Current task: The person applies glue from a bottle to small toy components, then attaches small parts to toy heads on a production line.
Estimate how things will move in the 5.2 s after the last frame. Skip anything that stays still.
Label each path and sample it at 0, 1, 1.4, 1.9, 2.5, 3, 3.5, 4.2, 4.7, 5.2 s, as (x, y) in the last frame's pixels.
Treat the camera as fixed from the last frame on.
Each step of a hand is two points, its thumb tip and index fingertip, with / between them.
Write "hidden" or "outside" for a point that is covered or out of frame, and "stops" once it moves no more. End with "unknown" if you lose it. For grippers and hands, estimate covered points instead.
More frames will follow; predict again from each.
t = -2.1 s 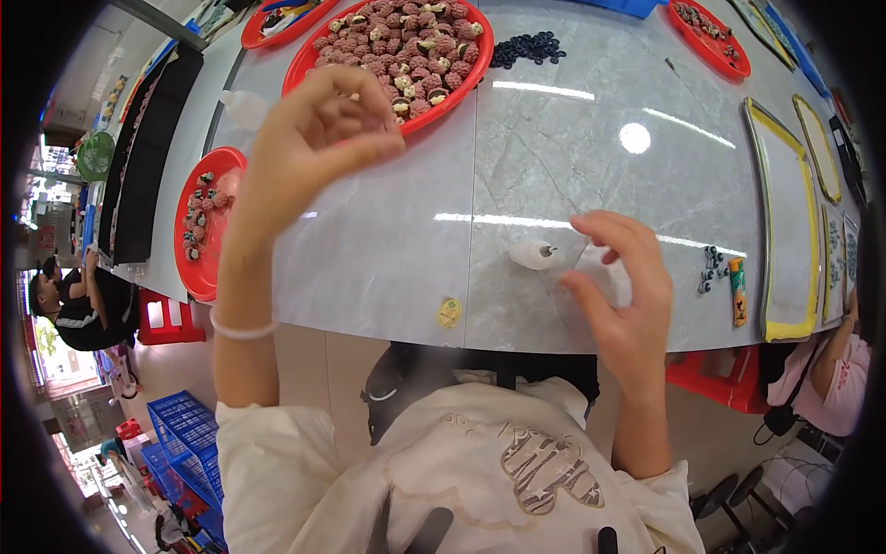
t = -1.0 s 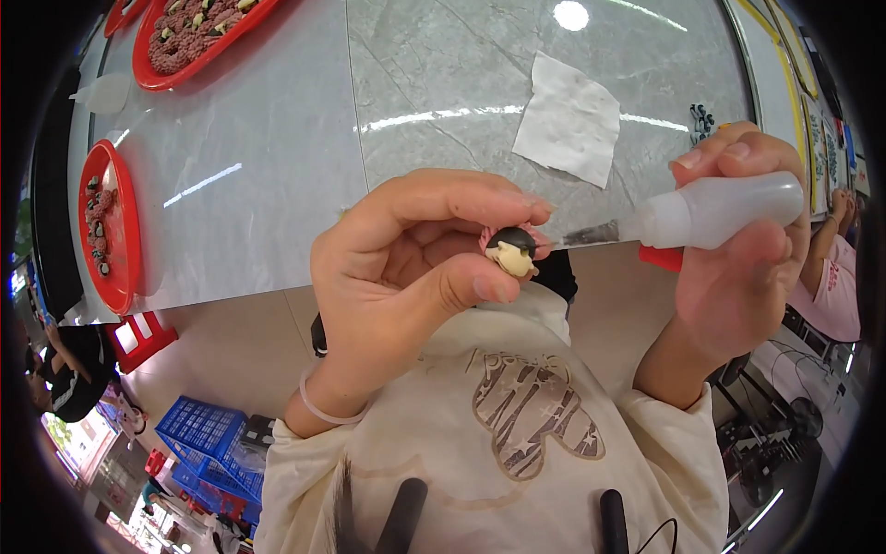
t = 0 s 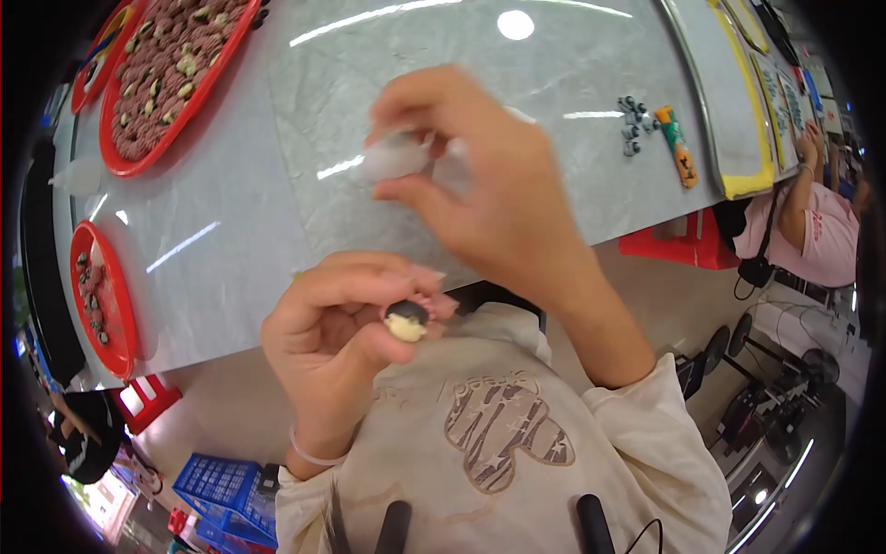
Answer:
translucent glue bottle with needle tip: (399, 157) (325, 254) (325, 254) (325, 254) (325, 254) (325, 254) (325, 254) (292, 248) (438, 198) (557, 240)
pink-haired toy head: (407, 320) (430, 338) (432, 333) (437, 344) (387, 328) (70, 342) hidden hidden hidden hidden
small gray-blue toy body: hidden (514, 305) (473, 329) (465, 337) (404, 343) (68, 332) hidden hidden hidden hidden
pink-haired toy head: hidden hidden hidden hidden hidden hidden hidden (184, 317) (248, 348) (342, 319)
left hand: (406, 353)/(392, 282) (434, 371)/(431, 289) (437, 370)/(418, 291) (445, 385)/(414, 324) (418, 378)/(391, 289) (69, 353)/(55, 333) (150, 36)/(151, 22) (205, 332)/(167, 283) (235, 370)/(244, 315) (328, 344)/(342, 271)
right hand: (417, 180)/(424, 112) (520, 359)/(523, 304) (474, 377)/(499, 317) (448, 373)/(487, 340) (406, 385)/(415, 359) (594, 437)/(567, 294) (591, 360)/(582, 294) (382, 224)/(346, 161) (489, 121)/(436, 121) (679, 230)/(562, 164)

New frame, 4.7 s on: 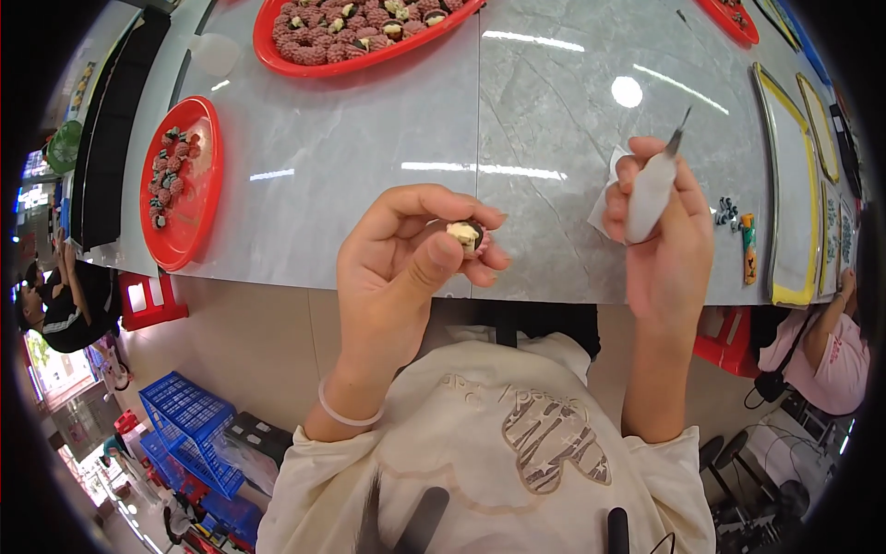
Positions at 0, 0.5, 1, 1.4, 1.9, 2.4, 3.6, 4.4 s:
translucent glue bottle with needle tip: (651, 191) (700, 239) (692, 253) (695, 278) (689, 294) (636, 168) (568, 189) (568, 189)
pink-haired toy head: (467, 238) (551, 247) (577, 265) (580, 268) (585, 269) (589, 270) (589, 277) (582, 286)
small gray-blue toy body: hidden hidden hidden hidden hidden hidden (652, 269) (600, 290)
left hand: (453, 249)/(463, 212) (553, 256)/(548, 217) (588, 279)/(574, 229) (593, 290)/(578, 235) unknown
right hand: (667, 162)/(632, 147) (754, 257)/(693, 205) (731, 269)/(698, 212) (712, 331)/(727, 241) (710, 334)/(734, 261) (618, 188)/(649, 147) (664, 272)/(655, 252) (585, 313)/(623, 287)

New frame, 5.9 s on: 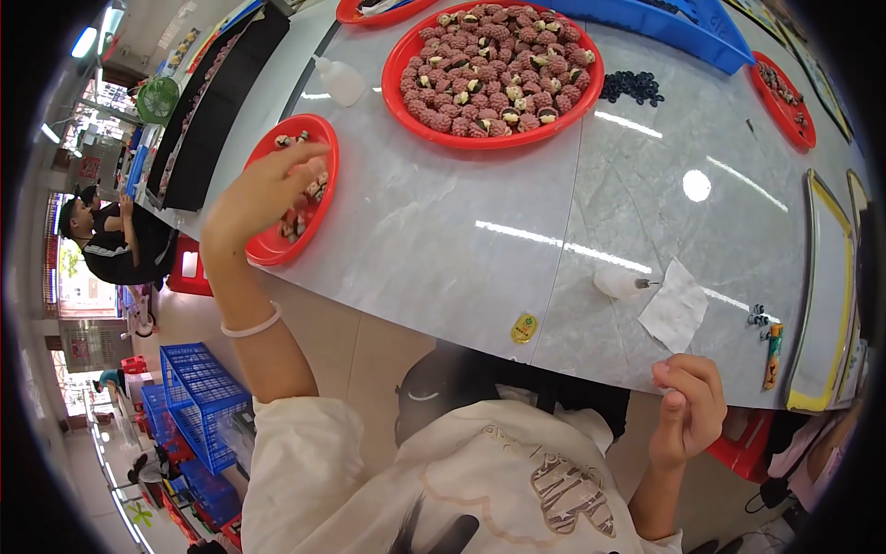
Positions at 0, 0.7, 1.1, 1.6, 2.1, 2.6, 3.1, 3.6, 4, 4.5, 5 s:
translucent glue bottle with needle tip: (619, 283) (619, 283) (589, 249) (664, 295) (703, 325) (703, 346) (698, 377) (653, 262) (622, 258) stops
pink-haired toy head: hidden hidden (517, 186) (540, 282) (604, 316) (613, 334) (610, 333) (622, 326) (601, 311) (620, 328) (628, 348)
small gray-blue toy body: hidden hidden hidden hidden hidden hidden hidden hidden hidden (674, 344) (642, 354)
left hand: (319, 157)/(326, 143) (489, 40)/(482, 27) (533, 198)/(530, 159) (535, 295)/(542, 259) (607, 327)/(604, 286) (617, 347)/(612, 309) (612, 339)/(611, 306) (617, 332)/(616, 301) (599, 314)/(593, 287) (624, 330)/(614, 299) (631, 359)/(619, 320)
right hand: (670, 397)/(665, 368) (703, 360)/(701, 344) (610, 270)/(613, 236) (698, 284)/(677, 266) (724, 346)/(718, 295) (734, 372)/(728, 317) (720, 420)/(749, 346) (639, 273)/(664, 242) (740, 294)/(745, 284) (679, 354)/(683, 327) (632, 374)/(656, 349)

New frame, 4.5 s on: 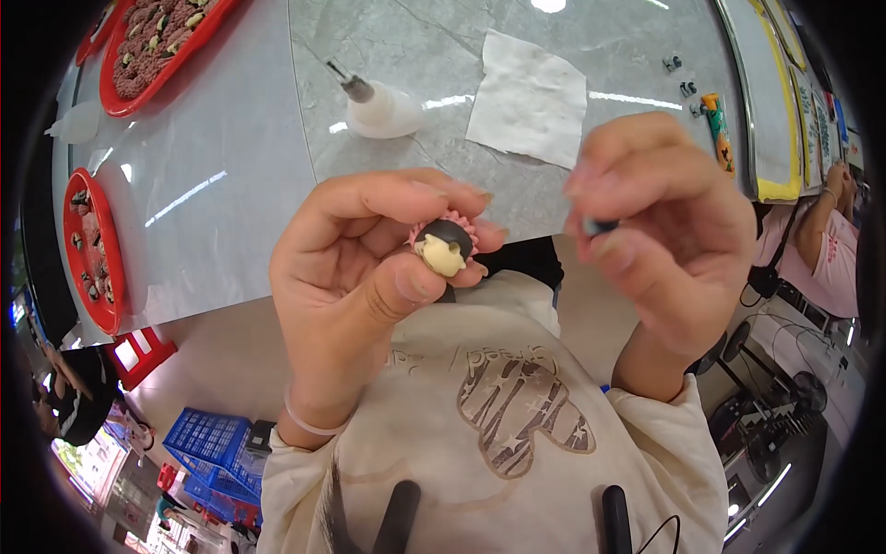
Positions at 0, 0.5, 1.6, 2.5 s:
translucent glue bottle with needle tip: (382, 111) (382, 111) (382, 111) (380, 153)
pink-haired toy head: (444, 245) (485, 279) hidden hidden
small gray-blue toy body: (599, 226) (528, 277) hidden hidden
left hand: (440, 261)/(417, 182) (492, 320)/(452, 216) (45, 267)/(41, 241) (95, 120)/(100, 92)
right hand: (618, 243)/(607, 183) (522, 320)/(554, 260) (619, 495)/(596, 311) (415, 185)/(399, 118)

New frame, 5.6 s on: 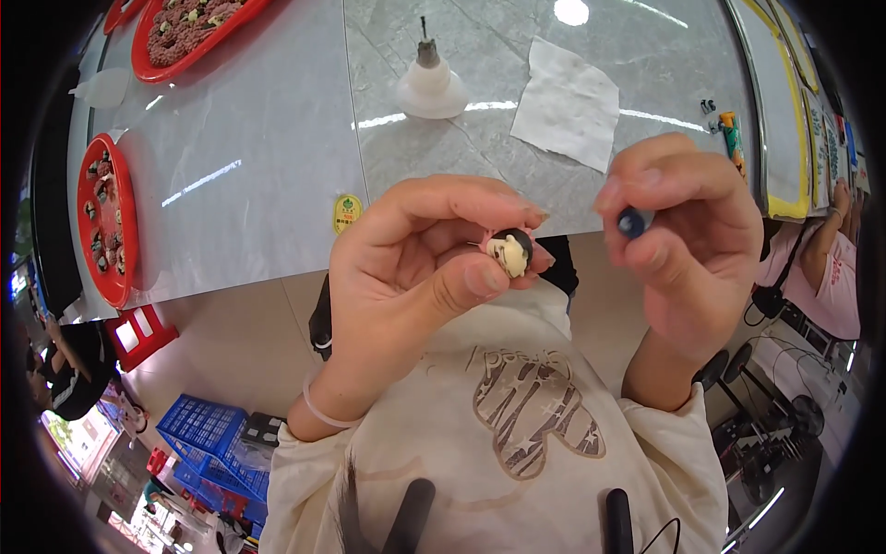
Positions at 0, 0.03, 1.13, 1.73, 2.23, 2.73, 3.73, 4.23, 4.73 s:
translucent glue bottle with needle tip: (432, 87) (432, 87) (432, 87) (432, 87) (432, 87) (438, 112) (736, 193) (748, 228) (435, 86)
pink-haired toy head: (508, 251) (509, 251) (416, 284) hidden hidden hidden hidden hidden hidden
small gray-blue toy body: (633, 222) (626, 232) (439, 300) hidden hidden hidden hidden hidden hidden
pink-haired toy head: hidden hidden hidden hidden hidden (253, 216) (475, 202) (448, 216) (480, 179)
left hand: (506, 283)/(505, 204) (508, 281)/(502, 203) (462, 350)/(416, 223) unknown
right hand: (648, 257)/(642, 183) (634, 271)/(633, 194) (458, 341)/(470, 302) (648, 347)/(610, 242) (697, 191)/(669, 169) (477, 140)/(470, 59) (799, 251)/(747, 108) (762, 344)/(774, 139) (512, 90)/(509, 30)

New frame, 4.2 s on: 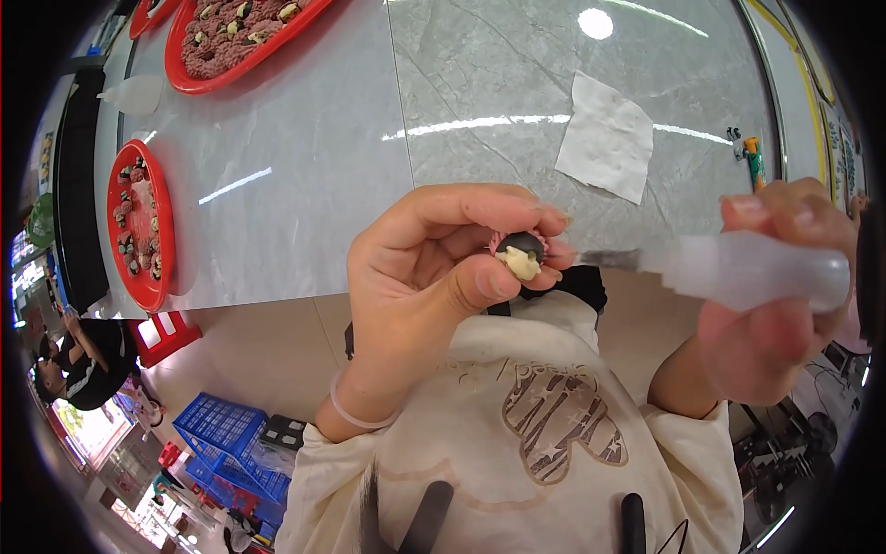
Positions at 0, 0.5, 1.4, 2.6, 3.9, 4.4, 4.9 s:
translucent glue bottle with needle tip: (745, 271) (486, 115) (486, 113) (486, 113) (486, 113) (685, 205) (727, 230)
pink-haired toy head: (519, 255) (541, 222) (578, 272) (525, 282) hidden hidden hidden
pink-haired toy head: hidden hidden hidden hidden (226, 56) (514, 248) (553, 264)
left hand: (513, 282)/(514, 206) (536, 243)/(513, 188) (588, 293)/(553, 214) (541, 340)/(523, 244) (225, 52)/(232, 39) (512, 272)/(516, 219) (551, 286)/(546, 213)
right hand: (746, 361)/(772, 202) (559, 129)/(559, 76) (695, 247)/(676, 207) (548, 307)/(586, 300) (594, 174)/(595, 121) (712, 253)/(684, 164) (766, 289)/(735, 171)

